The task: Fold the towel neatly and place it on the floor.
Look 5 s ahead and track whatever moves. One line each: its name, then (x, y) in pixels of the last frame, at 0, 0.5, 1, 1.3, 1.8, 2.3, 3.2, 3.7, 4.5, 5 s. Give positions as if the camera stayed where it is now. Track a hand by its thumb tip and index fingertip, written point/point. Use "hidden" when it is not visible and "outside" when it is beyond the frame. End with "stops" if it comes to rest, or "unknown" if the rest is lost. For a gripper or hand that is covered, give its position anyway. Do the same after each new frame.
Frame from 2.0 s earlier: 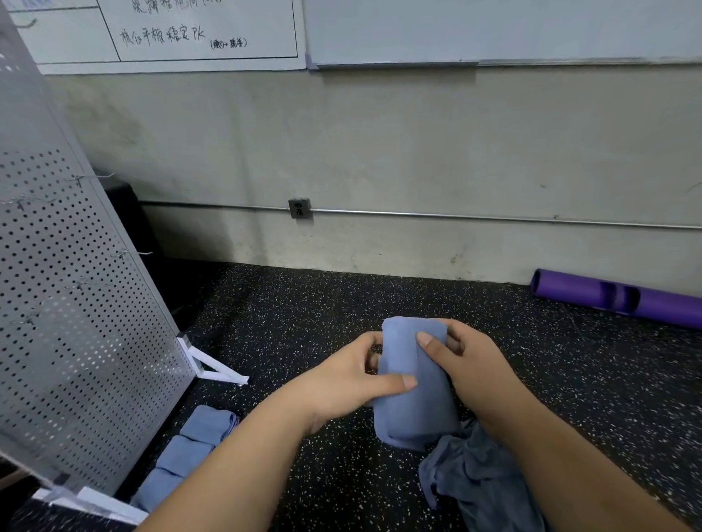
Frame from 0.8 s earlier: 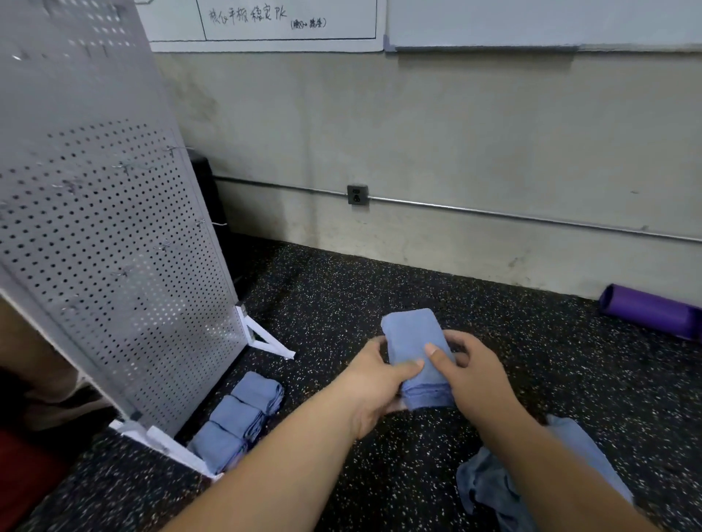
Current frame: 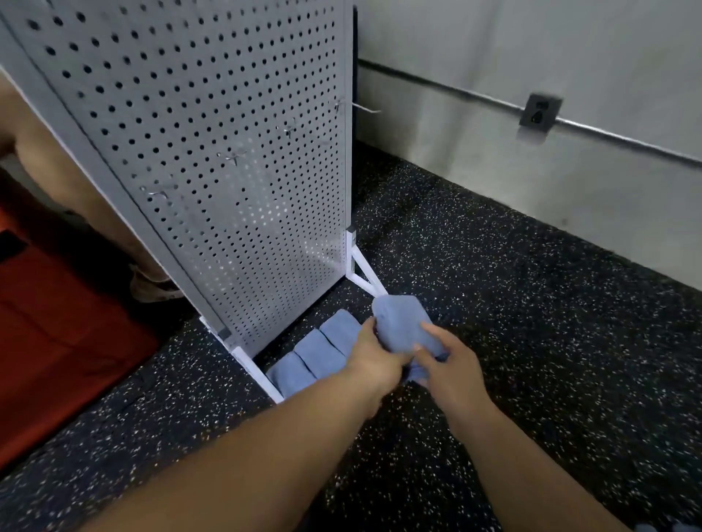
folded blue towel: (406, 332) (383, 315) (372, 317) stops
left hand: (420, 354)/(382, 319) (371, 354)/(348, 319) (368, 364)/(353, 320) (373, 361)/(354, 322) (441, 373)/(421, 329) (645, 518)/(588, 438) outside outside outside outside
right hand: (418, 347)/(419, 323) (393, 323)/(388, 308) (385, 327)/(379, 314) (385, 329)/(382, 313) (453, 371)/(461, 343) outside outside outside unknown

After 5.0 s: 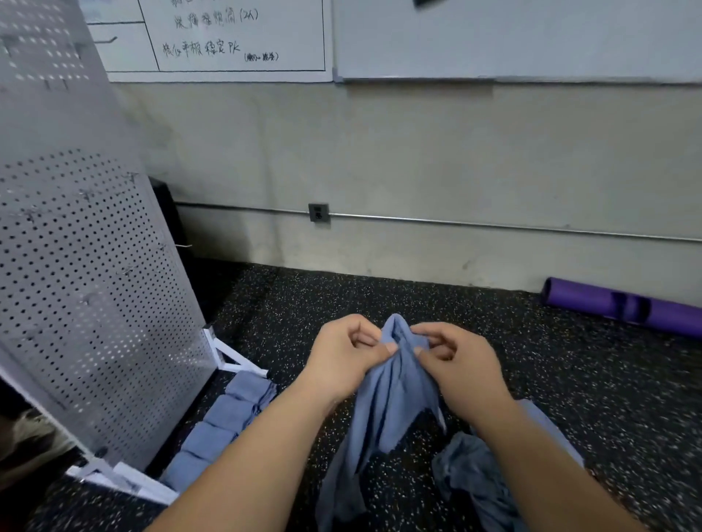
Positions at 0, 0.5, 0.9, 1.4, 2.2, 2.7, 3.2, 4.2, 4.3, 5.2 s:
blue towel with dark lettering: (384, 400) (397, 376) (375, 398) (410, 367) (412, 392) (395, 403) (377, 401) (392, 375) (395, 369) (383, 365)
left hand: (392, 348)/(382, 345) (371, 344)/(361, 342) (390, 343)/(396, 334) (379, 362)/(361, 359) (351, 317)/(361, 322) (384, 313)/(383, 315) (388, 317)/(394, 312) (334, 298)/(335, 285) (328, 299)/(330, 288) (303, 285)/(303, 287)
right hand: (416, 350)/(411, 330) (469, 299)/(462, 283) (403, 339)/(390, 325) (472, 297)/(468, 295) (457, 323)/(455, 324) (426, 342)/(414, 347) (394, 353)/(400, 342) (443, 368)/(460, 360) (448, 369)/(465, 359) (464, 356)/(484, 353)

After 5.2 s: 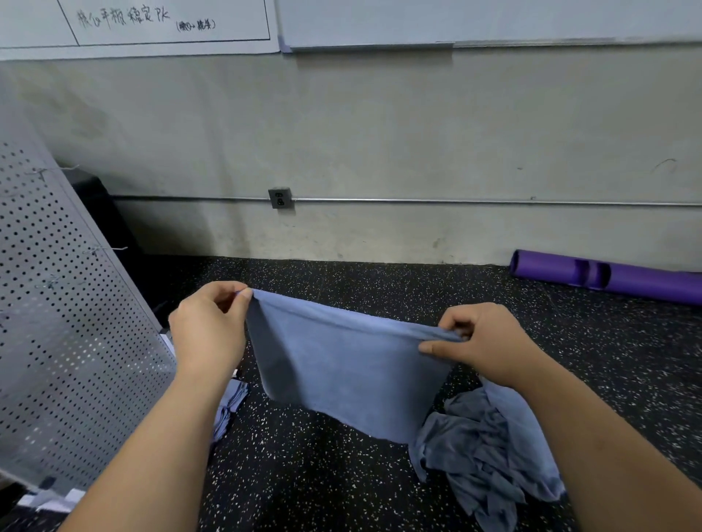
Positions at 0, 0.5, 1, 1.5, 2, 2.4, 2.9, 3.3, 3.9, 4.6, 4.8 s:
blue towel with dark lettering: (346, 362) (334, 375) (335, 386) (323, 373) (325, 368) (339, 363) (370, 355) (390, 368) (397, 360) (383, 354) (379, 349)
left hand: (245, 288)/(246, 289) (285, 294)/(281, 289) (289, 291)/(301, 274) (296, 278)/(304, 257) (307, 283)/(316, 262) (268, 291)/(278, 266) (279, 291)/(283, 280) (286, 316)/(283, 317) (297, 324)/(284, 322) (291, 310)/(281, 314) (286, 301)/(278, 309)
right hand: (422, 351)/(443, 346) (420, 375)/(421, 370) (387, 394)/(380, 365) (361, 384)/(358, 383) (356, 401)/(381, 403) (391, 365)/(401, 366) (442, 336)/(452, 346) (469, 333)/(468, 314) (489, 308)/(490, 284) (488, 314)/(490, 297) (490, 305)/(487, 288)

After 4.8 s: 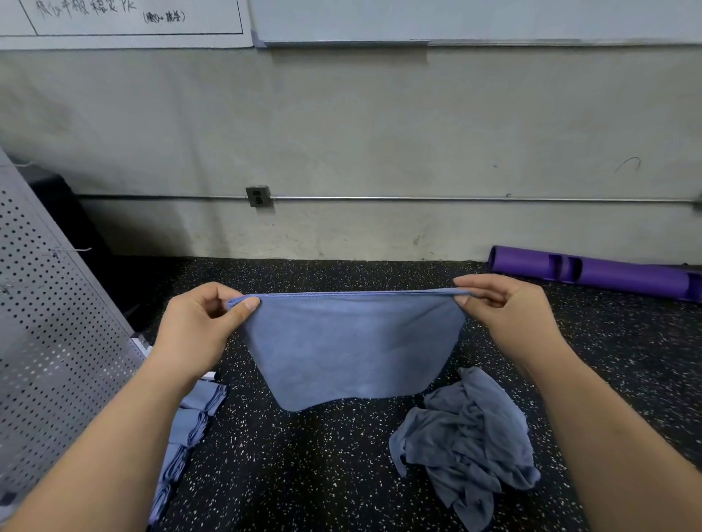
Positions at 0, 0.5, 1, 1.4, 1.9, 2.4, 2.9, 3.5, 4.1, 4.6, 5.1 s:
blue towel with dark lettering: (351, 347) (350, 348) (353, 332) (350, 342) (363, 327) (361, 340) (353, 340) (355, 339) (363, 367) (360, 375) (354, 377)
left hand: (256, 301)/(247, 309) (247, 286)/(245, 292) (243, 283)/(248, 283) (242, 279)/(247, 285) (245, 275)/(252, 294) (246, 277)/(253, 294) (247, 280)/(251, 293) (254, 285)/(255, 311) (311, 302)/(319, 306) (341, 317)/(341, 316) (345, 320)/(346, 321)
right hand: (460, 300)/(457, 284) (462, 286)/(463, 277) (473, 276)/(470, 271) (477, 274)/(473, 271) (476, 282)/(470, 277) (475, 284)/(474, 280) (475, 285)/(471, 277) (464, 289)/(461, 291) (402, 298)/(399, 295) (365, 314)/(364, 308) (356, 317)/(353, 311)

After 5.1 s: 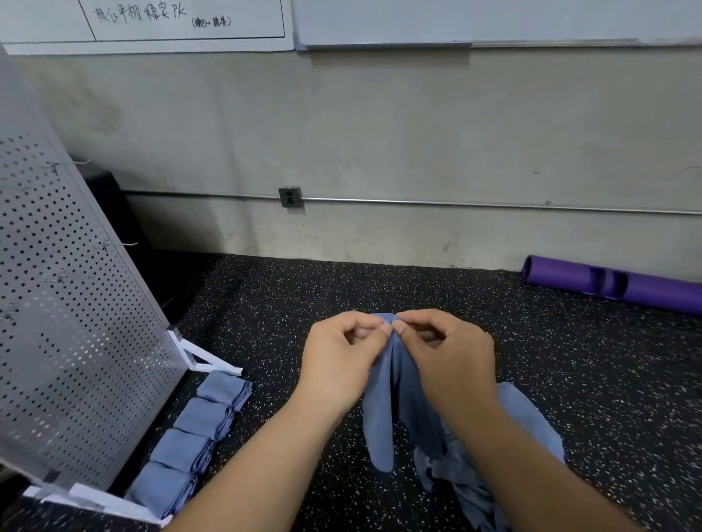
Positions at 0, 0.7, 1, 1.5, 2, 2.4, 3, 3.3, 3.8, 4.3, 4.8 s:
blue towel with dark lettering: (395, 389) (389, 393) (395, 391) (400, 379) (413, 360) (389, 371) (393, 382) (383, 370) (380, 368) (385, 386) (382, 350)
left hand: (386, 328)/(387, 330) (378, 330)/(387, 327) (377, 337)/(395, 328) (362, 340)/(370, 320) (367, 334)/(362, 330) (355, 321)/(342, 323) (349, 343)/(351, 336) (346, 324)/(349, 304) (345, 326)/(342, 326) (354, 325)/(360, 325) (324, 297)/(330, 301)
right hand: (398, 327)/(397, 320) (391, 337)/(390, 322) (391, 337)/(396, 320) (416, 320)/(413, 305) (450, 304)/(447, 289) (452, 323)/(442, 315) (450, 332)/(442, 316) (452, 321)/(445, 313) (443, 324)/(438, 321) (450, 324)/(446, 320) (441, 316)/(437, 308)

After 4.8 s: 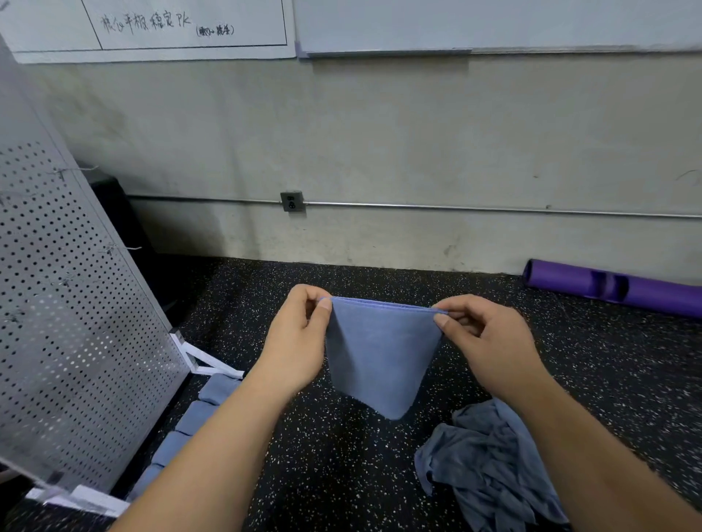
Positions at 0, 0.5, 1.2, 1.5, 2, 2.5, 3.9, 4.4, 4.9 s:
blue towel with dark lettering: (381, 353) (372, 388) (359, 414) (367, 380) (344, 338) (354, 318) (390, 320) (389, 320) (394, 324)
left hand: (324, 300)/(329, 304) (353, 311)/(342, 290) (383, 343)/(381, 343) (356, 319)/(360, 318) (265, 274)/(272, 275) (243, 265)/(255, 269) (285, 279)/(288, 277) (279, 274)/(287, 280) (282, 281)/(285, 287)
right hand: (439, 319)/(434, 312) (432, 313)/(434, 298) (388, 376)/(395, 342) (382, 390)/(397, 389) (428, 364)/(427, 355) (456, 317)/(473, 304) (500, 290)/(487, 285) (501, 293)/(498, 284) (505, 288)/(502, 293)

